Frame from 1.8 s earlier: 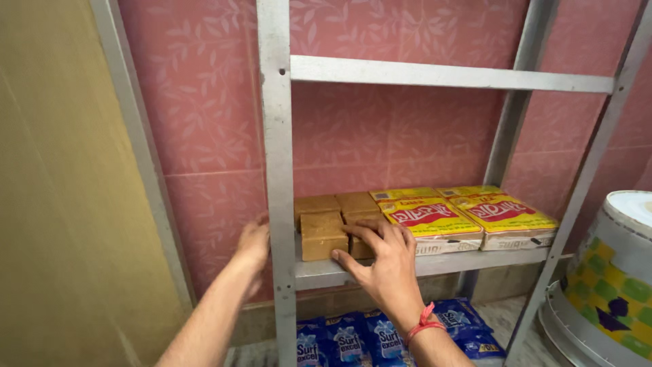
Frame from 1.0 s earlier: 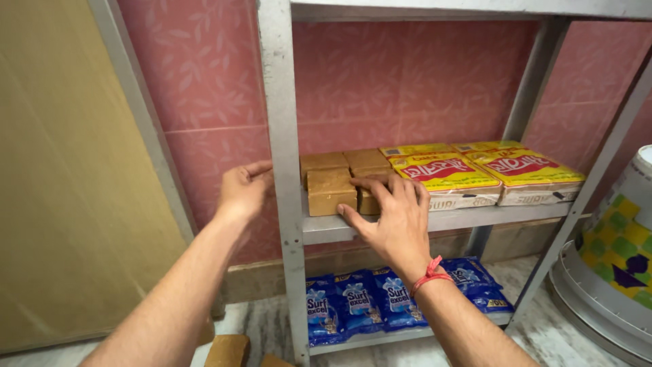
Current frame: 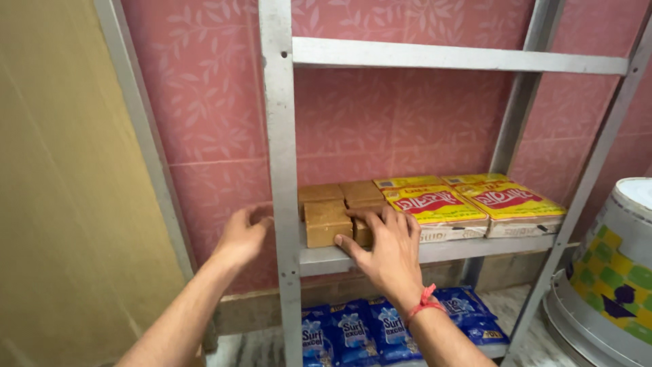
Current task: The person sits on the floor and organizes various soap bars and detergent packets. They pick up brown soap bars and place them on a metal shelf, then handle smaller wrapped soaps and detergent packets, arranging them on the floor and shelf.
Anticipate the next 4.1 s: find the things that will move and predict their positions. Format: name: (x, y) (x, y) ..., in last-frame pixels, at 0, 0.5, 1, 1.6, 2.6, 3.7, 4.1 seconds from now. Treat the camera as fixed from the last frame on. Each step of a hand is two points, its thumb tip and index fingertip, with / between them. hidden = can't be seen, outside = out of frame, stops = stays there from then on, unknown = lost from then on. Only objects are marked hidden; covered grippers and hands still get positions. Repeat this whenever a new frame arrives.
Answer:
left hand: (269, 219)/(273, 208) (231, 221)/(228, 201) (245, 236)/(243, 215) (331, 212)/(325, 187) outside outside outside
right hand: (338, 240)/(353, 214) (339, 245)/(357, 207) (307, 233)/(368, 202) (390, 220)/(415, 166) outside outside outside

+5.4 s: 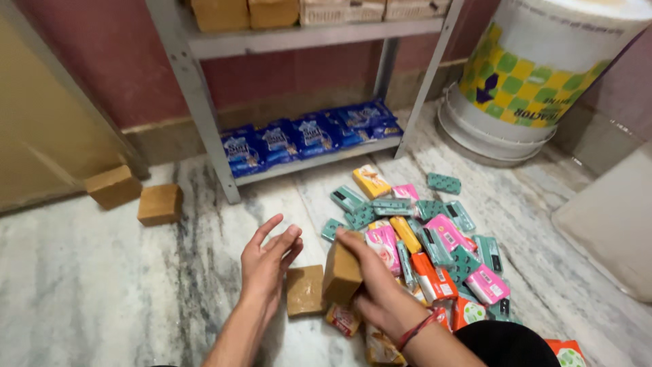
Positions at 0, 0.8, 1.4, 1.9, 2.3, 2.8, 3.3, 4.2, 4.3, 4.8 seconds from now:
brown soap bar: (342, 271) (374, 230) (368, 236) (370, 236) (370, 236) (369, 236) (349, 226) (318, 232) stops
left hand: (291, 231)/(282, 218) (318, 242)/(311, 232) (305, 233)/(302, 229) (282, 231)/(278, 256) (286, 227)/(281, 254) (289, 224)/(292, 246) (306, 235)/(324, 233) (294, 225)/(327, 225) (295, 225)/(325, 226) (290, 228)/(319, 229)
right hand: (343, 234)/(334, 242) (398, 210)/(371, 213) (391, 211)/(366, 215) (392, 213)/(367, 216) (391, 212)/(367, 216) (391, 212)/(366, 217) (352, 229)/(367, 198) (309, 273)/(322, 220) (309, 274)/(322, 220) (304, 281)/(310, 230)

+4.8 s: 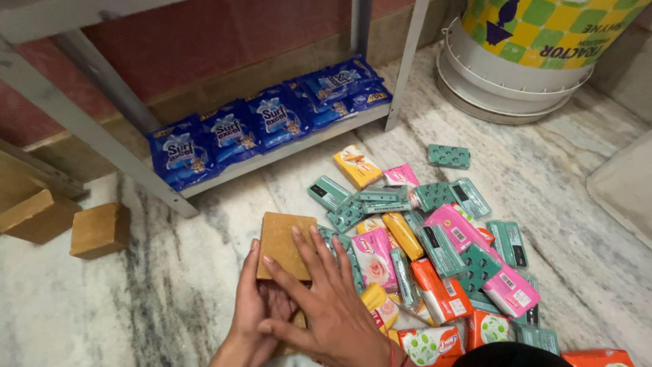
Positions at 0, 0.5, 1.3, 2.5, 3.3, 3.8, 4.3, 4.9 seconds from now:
brown soap bar: (286, 246) (283, 245) (285, 242) (282, 243) (283, 241) (310, 257) (294, 270) (296, 274)
left hand: (254, 246)/(294, 240) (250, 244)/(298, 240) (251, 240)/(302, 238) (249, 243)/(295, 234) (275, 246)/(285, 231) (324, 287)/(281, 218) (293, 256)/(287, 231) (294, 249)/(291, 242)
right hand: (268, 322)/(271, 255) (284, 292)/(295, 230) (290, 287)/(302, 229) (287, 295)/(293, 238) (293, 285)/(308, 235) (319, 257)/(338, 208) (321, 272)/(318, 227) (308, 275)/(317, 234)

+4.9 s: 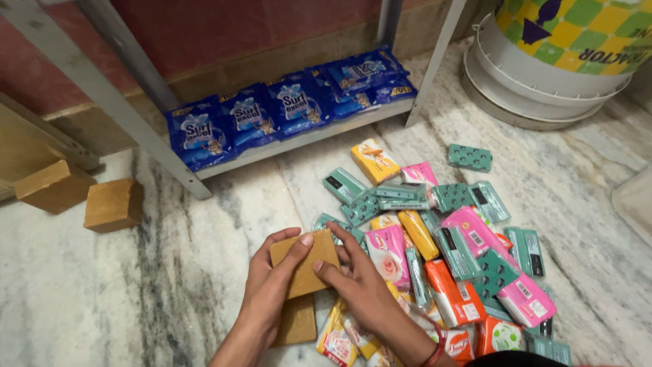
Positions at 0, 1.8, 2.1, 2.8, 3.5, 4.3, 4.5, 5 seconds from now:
brown soap bar: (305, 262) hidden (343, 127) (189, 38) outside outside outside outside
left hand: (306, 237)/(301, 230) (238, 193)/(275, 199) (161, 143)/(227, 141) outside outside outside outside outside
right hand: (318, 265)/(328, 224) (291, 188)/(289, 170) (251, 195)/(249, 136) (204, 53)/(219, 15) outside outside outside outside

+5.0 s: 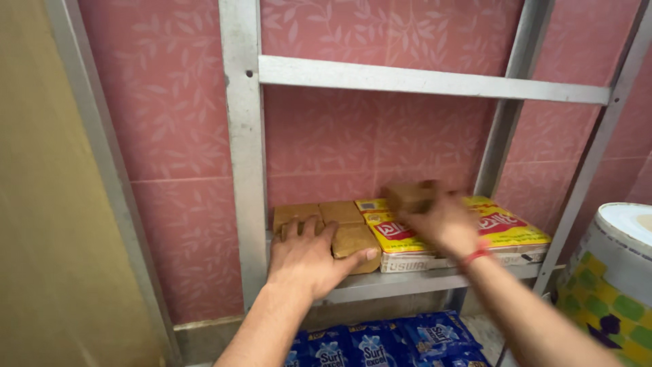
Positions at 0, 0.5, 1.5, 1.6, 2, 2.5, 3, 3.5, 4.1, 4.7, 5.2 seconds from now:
brown soap bar: (410, 198) (336, 203) (340, 202) (340, 202) (342, 211) stops
left hand: (372, 256)/(330, 224) (372, 260)/(312, 211) (373, 259)/(311, 205) (372, 260)/(310, 204) (378, 257)/(314, 203) outside/(319, 325) outside outside outside outside outside
right hand: (397, 217)/(427, 185) (346, 210)/(354, 189) (348, 210)/(356, 191) (353, 206)/(358, 184) (396, 252)/(391, 221) outside outside outside outside outside outside

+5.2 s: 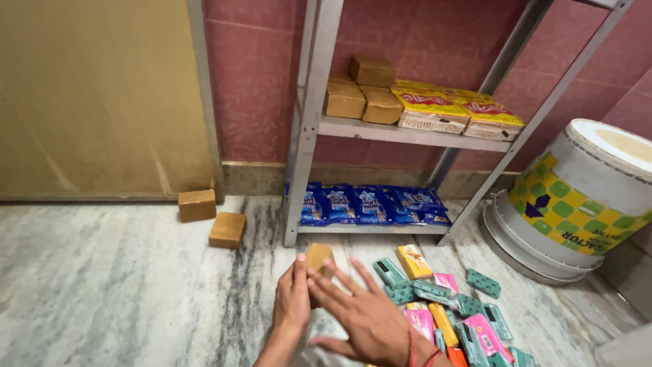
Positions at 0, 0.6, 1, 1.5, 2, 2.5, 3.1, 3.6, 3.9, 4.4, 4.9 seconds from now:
brown soap bar: (319, 261) (325, 267) (330, 277) (328, 271) (327, 275) (327, 272) (329, 270) (337, 269) (338, 268) (343, 276) (343, 286)
left hand: (300, 257)/(314, 266) (308, 260)/(309, 256) (318, 267)/(320, 260) (315, 267)/(314, 259) (317, 270)/(311, 260) (319, 267)/(312, 256) (321, 264)/(315, 256) (324, 268)/(323, 255) (320, 267)/(324, 255) (331, 273)/(321, 255) (316, 261)/(320, 257)
right hand: (316, 332)/(318, 273) (321, 324)/(325, 272) (332, 327)/(337, 270) (336, 331)/(331, 278) (355, 282)/(370, 247) (356, 290)/(368, 257) (350, 272)/(359, 267) (327, 275)/(345, 265) (325, 280)/(346, 263) (336, 291)/(354, 271) (351, 295)/(354, 284)

